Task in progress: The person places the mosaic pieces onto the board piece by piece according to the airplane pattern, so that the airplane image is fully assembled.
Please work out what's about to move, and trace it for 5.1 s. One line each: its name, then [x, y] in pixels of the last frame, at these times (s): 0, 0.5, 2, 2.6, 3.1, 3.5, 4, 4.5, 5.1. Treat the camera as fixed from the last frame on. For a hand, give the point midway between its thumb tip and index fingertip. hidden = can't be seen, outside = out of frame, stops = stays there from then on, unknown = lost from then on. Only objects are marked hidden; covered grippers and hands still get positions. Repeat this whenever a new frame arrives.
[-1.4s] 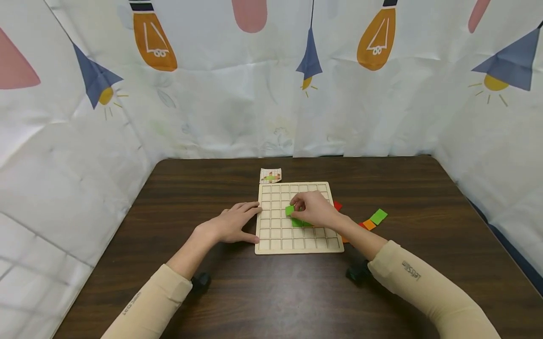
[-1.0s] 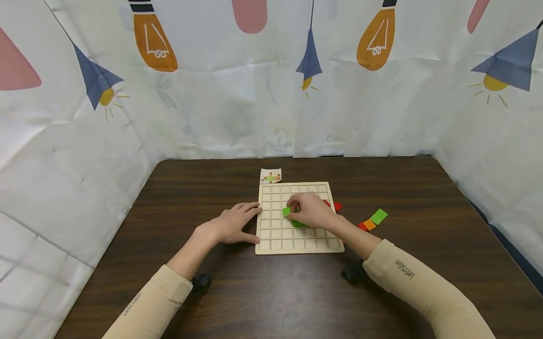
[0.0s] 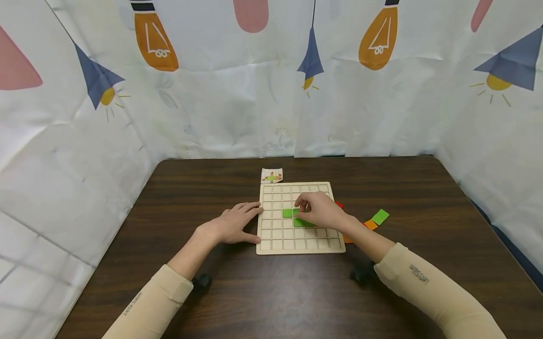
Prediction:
green square tile: [383, 215] [383, 215] [383, 215] [382, 215] [380, 213] [378, 210] [373, 203] [361, 204] [348, 206]
right hand: [288, 214] [304, 213] [369, 207] [378, 215] [377, 216] [375, 215] [370, 208] [358, 207] [343, 211]

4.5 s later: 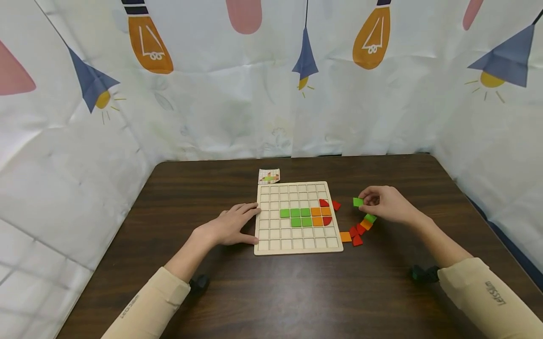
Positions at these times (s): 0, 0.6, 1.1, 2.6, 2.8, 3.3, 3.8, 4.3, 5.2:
green square tile: [358, 202] [344, 205] [330, 210] [295, 217] [291, 219] [286, 220] stops
right hand: [355, 206] [340, 210] [325, 214] [288, 221] [284, 223] [279, 225] [280, 227] [298, 222] [338, 214]

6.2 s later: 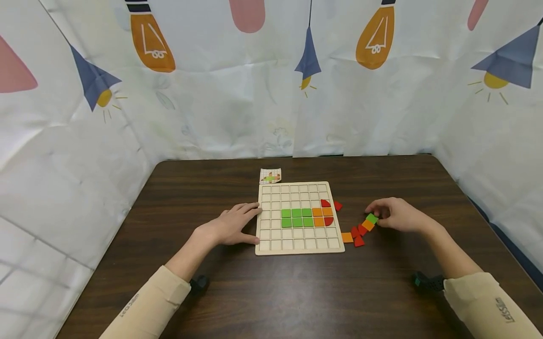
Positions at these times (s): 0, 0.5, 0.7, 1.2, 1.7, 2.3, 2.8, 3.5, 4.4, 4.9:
green square tile: [372, 218] [369, 215] [367, 215] [366, 212] [362, 209] [343, 207] [329, 209] [310, 207] [286, 216] [278, 220]
right hand: [367, 220] [366, 219] [365, 218] [364, 216] [359, 212] [340, 211] [325, 211] [306, 209] [282, 218] [272, 222]

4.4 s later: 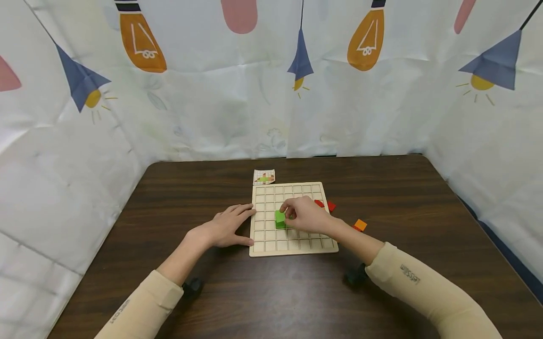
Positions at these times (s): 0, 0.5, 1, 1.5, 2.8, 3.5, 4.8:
green square tile: [280, 217] [272, 220] [271, 222] stops
right hand: [276, 219] [266, 223] [263, 225] [265, 225] [319, 205] [325, 207] [328, 207]

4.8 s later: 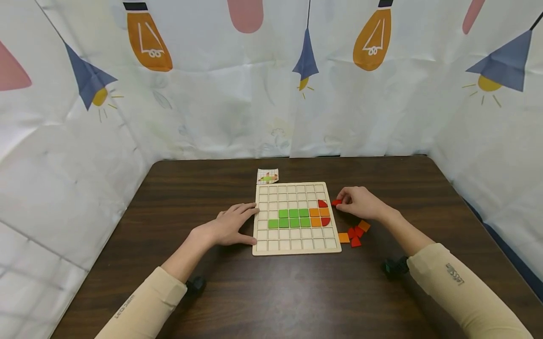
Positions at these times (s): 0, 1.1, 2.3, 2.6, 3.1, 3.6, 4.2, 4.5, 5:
red quarter-circle tile: [336, 202] [311, 206] [296, 215] [294, 215] [284, 213] [277, 213] stops
right hand: [332, 207] [304, 209] [288, 218] [287, 218] [276, 216] [269, 216] [266, 216] [265, 216] [269, 214]

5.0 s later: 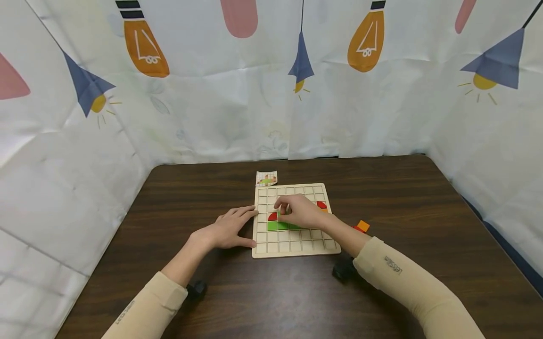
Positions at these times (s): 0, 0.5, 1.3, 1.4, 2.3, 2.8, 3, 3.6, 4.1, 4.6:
red quarter-circle tile: [351, 235] [351, 235] [351, 235] [351, 235] [350, 234] [348, 228] [346, 221] [347, 220] [344, 215] [336, 213]
right hand: [268, 216] [287, 211] [314, 216] [316, 219] [340, 229] [341, 222] [340, 218] [343, 221] [340, 218] [331, 216]

